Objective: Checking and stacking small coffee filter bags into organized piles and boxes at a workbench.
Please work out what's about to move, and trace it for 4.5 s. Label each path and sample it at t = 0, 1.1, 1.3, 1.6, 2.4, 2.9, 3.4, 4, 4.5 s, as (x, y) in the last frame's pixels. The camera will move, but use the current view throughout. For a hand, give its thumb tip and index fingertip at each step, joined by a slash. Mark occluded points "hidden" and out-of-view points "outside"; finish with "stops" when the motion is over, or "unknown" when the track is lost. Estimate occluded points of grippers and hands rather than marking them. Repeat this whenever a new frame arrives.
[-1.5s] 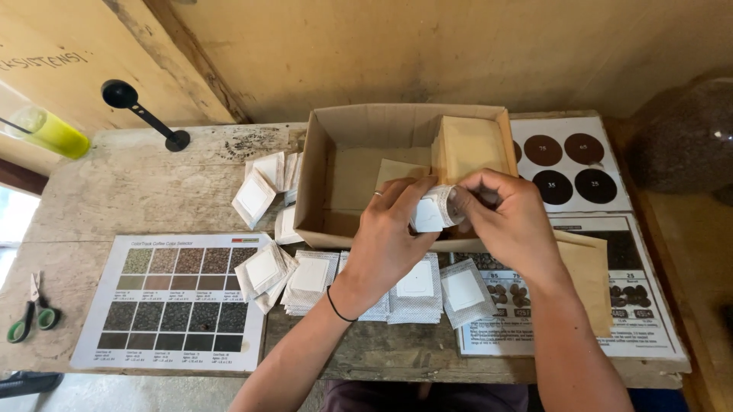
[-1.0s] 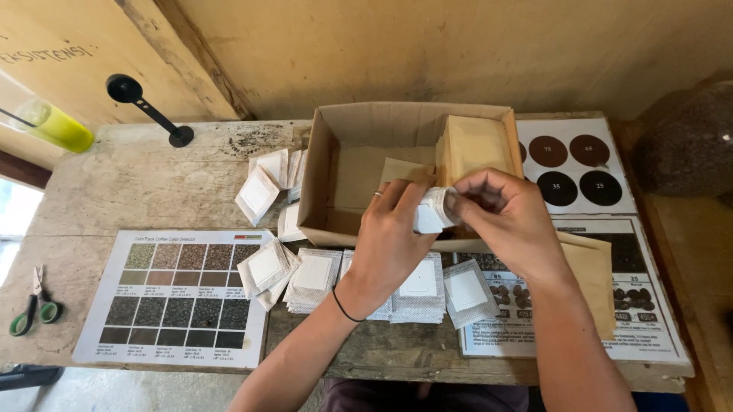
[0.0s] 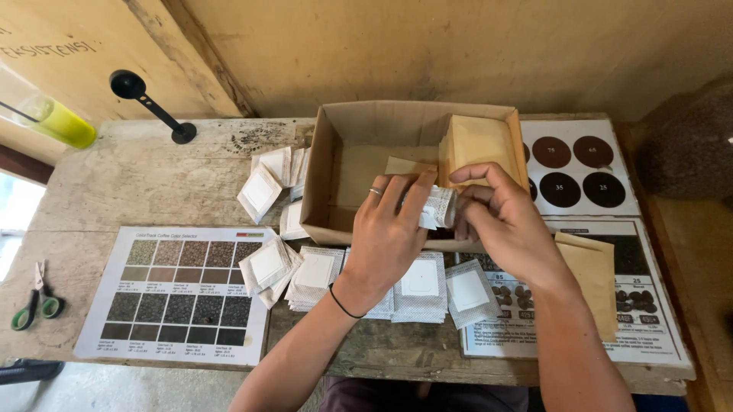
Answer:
left hand: (400, 205)/(430, 172) (437, 232)/(435, 185) (447, 240)/(443, 192) (452, 237)/(446, 189) (432, 209)/(428, 169) (434, 205)/(425, 174) (426, 210)/(419, 185) (423, 213)/(418, 191) (422, 214)/(407, 191)
right hand: (468, 207)/(449, 180) (467, 191)/(451, 199) (451, 200)/(454, 196) (466, 184)/(459, 192) (436, 208)/(448, 208) (435, 205)/(444, 205) (432, 212)/(446, 205) (431, 213)/(448, 209) (431, 212)/(453, 207)

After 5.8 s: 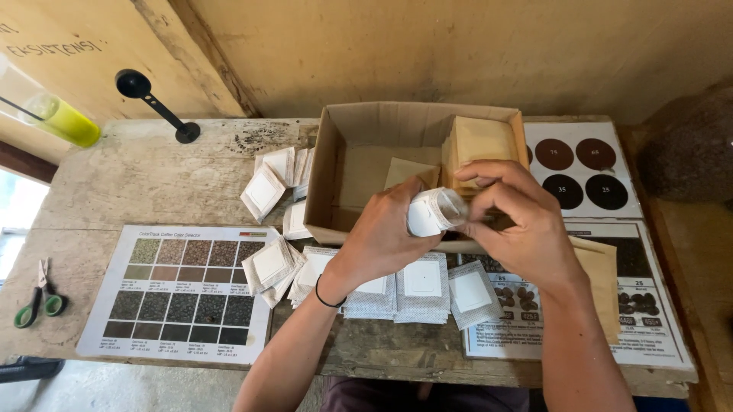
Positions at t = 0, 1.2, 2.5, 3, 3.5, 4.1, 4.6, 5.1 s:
white coffee filter bag: (434, 212) (437, 210) (438, 213) (439, 209) (439, 195) (438, 199) (433, 199) (230, 204)
left hand: (444, 237)/(434, 203) (418, 214)/(420, 196) (439, 235)/(428, 199) (446, 231)/(427, 198) (450, 218)/(426, 202) (430, 193)/(425, 200) (406, 200)/(388, 207) (217, 207)/(213, 218)
right hand: (445, 216)/(470, 218) (462, 200)/(460, 202) (466, 192)/(455, 200) (475, 191)/(460, 177) (453, 190)/(466, 171) (469, 177)/(479, 170) (489, 178)/(496, 197) (507, 172)/(494, 178)

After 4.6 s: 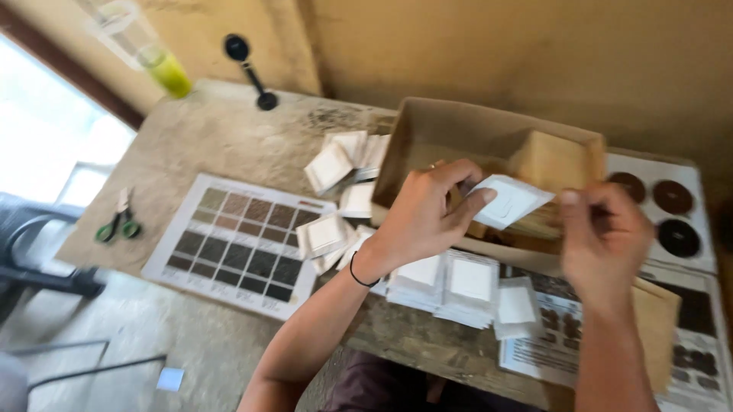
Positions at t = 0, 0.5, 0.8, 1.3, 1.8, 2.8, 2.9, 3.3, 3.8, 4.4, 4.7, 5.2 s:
white coffee filter bag: (508, 200) (305, 171) (314, 169) stops
brown kraft paper pouch: (471, 184) (471, 184) (471, 184) (471, 184) (471, 184) (474, 200) (470, 194) (472, 197) (474, 162) (528, 123) (514, 123) (482, 131)
left hand: (488, 193)/(469, 196) (297, 170)/(291, 179) (319, 184)/(309, 182) (325, 172)/(318, 197) (500, 230)/(480, 253) (487, 225)/(481, 178) (480, 224)/(477, 179) (455, 208)/(458, 172) (474, 160)/(463, 160) (512, 89)/(518, 107) (497, 81)/(498, 110) (467, 96)/(479, 112)
right hand: (569, 190)/(573, 210) (594, 187)/(576, 191) (578, 184)/(547, 221) (592, 183)/(567, 181) (607, 182)/(620, 204) (552, 308)/(549, 305) (557, 310)/(552, 305) (560, 311)/(552, 306) (564, 312)/(559, 307) (559, 145)/(567, 144) (543, 137)/(558, 123) (521, 131)/(518, 122)

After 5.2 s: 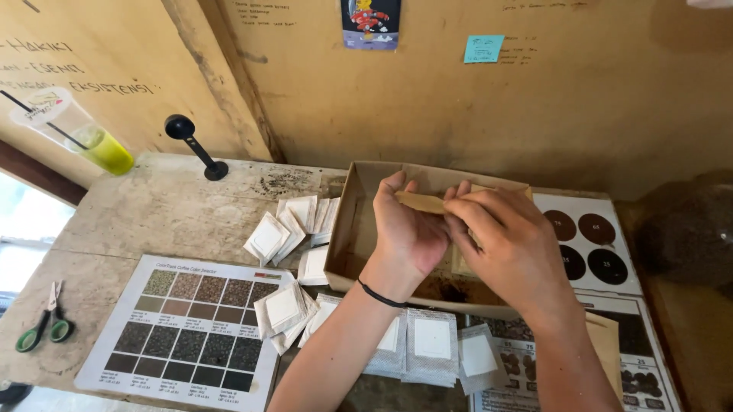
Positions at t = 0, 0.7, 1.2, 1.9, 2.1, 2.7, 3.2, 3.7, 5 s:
brown kraft paper pouch: (424, 203) (438, 203) (441, 203) (431, 204) (432, 208) (433, 202) (422, 193) (443, 195) (458, 217)
left hand: (405, 175)/(419, 184) (413, 160)/(424, 171) (425, 161)/(438, 197) (412, 170)/(447, 177) (415, 176)/(441, 182) (418, 176)/(431, 174) (410, 172)/(413, 161) (429, 173)/(441, 166) (456, 196)/(474, 188)
right hand: (454, 211)/(450, 206) (465, 237)/(468, 216) (456, 245)/(461, 218) (457, 234)/(454, 215) (472, 223)/(458, 214) (464, 200)/(482, 217) (439, 243)/(431, 231) (452, 252)/(431, 225) (572, 352)/(557, 337)

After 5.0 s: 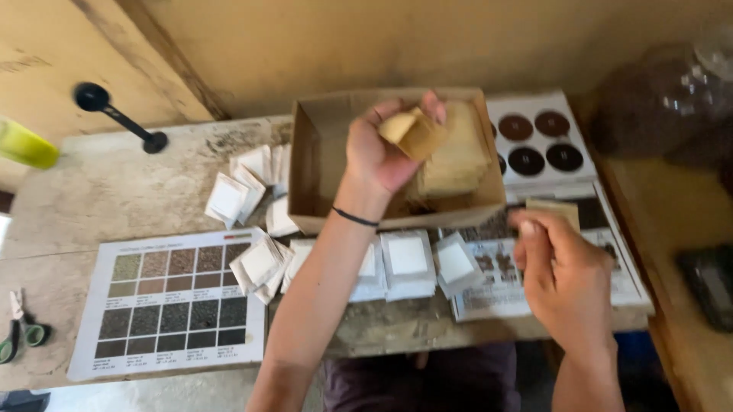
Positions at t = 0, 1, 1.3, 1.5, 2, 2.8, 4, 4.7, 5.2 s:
brown kraft paper pouch: (411, 132) (405, 130) (393, 111) (366, 93) (328, 85) (365, 99) (358, 162) (353, 158) (350, 158)
white coffee filter bag: (457, 263) (471, 257) (449, 204) (410, 170) (362, 151) (414, 163) (412, 216) (408, 213) (405, 205)
left hand: (403, 106)/(422, 96) (398, 101)/(418, 94) (376, 76)/(371, 73) (348, 63)/(352, 40) (309, 59)/(301, 33) (360, 74)/(340, 45) (343, 142)/(316, 110) (334, 142)/(310, 104) (331, 142)/(305, 103)
right hand: (530, 228)/(517, 219) (475, 262)/(492, 256) (449, 202)/(444, 179) (408, 151)/(408, 154) (356, 128)/(352, 135) (415, 139)/(401, 140) (416, 180)/(397, 199) (414, 193)/(404, 197) (410, 201)/(405, 181)

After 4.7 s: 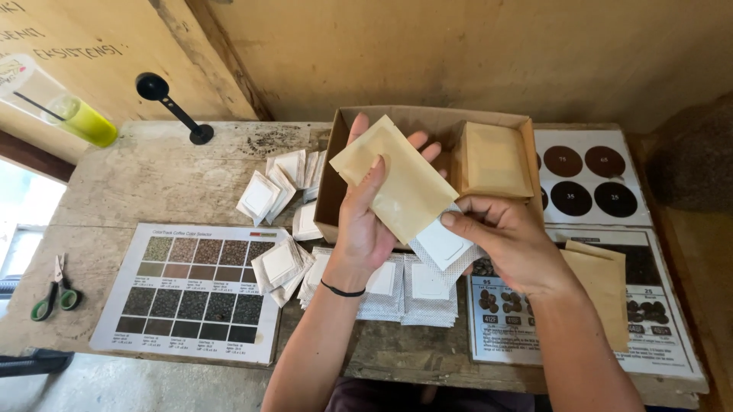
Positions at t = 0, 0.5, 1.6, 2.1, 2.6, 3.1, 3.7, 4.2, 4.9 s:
brown kraft paper pouch: (394, 179) (391, 178) (416, 168) (447, 167) (443, 166) (440, 184) (433, 198) (407, 188) (404, 189)
white coffee filter bag: (442, 241) (441, 233) (475, 200) (509, 181) (508, 173) (510, 173) (499, 188) (427, 230) (417, 227)
left hand: (378, 160)/(359, 119) (375, 160)/(354, 118) (384, 167)/(359, 130) (403, 168)/(415, 170) (397, 173)/(408, 174) (441, 191)/(432, 170) (432, 185)/(419, 167) (388, 159)/(381, 138) (389, 169)/(388, 144)
right hand: (452, 222)/(441, 224) (447, 230)/(444, 208) (478, 197)/(485, 175) (503, 176)/(518, 163) (500, 175)/(504, 171) (486, 198)/(495, 182) (470, 214)/(478, 202) (441, 214)/(430, 211) (436, 215)/(426, 218)

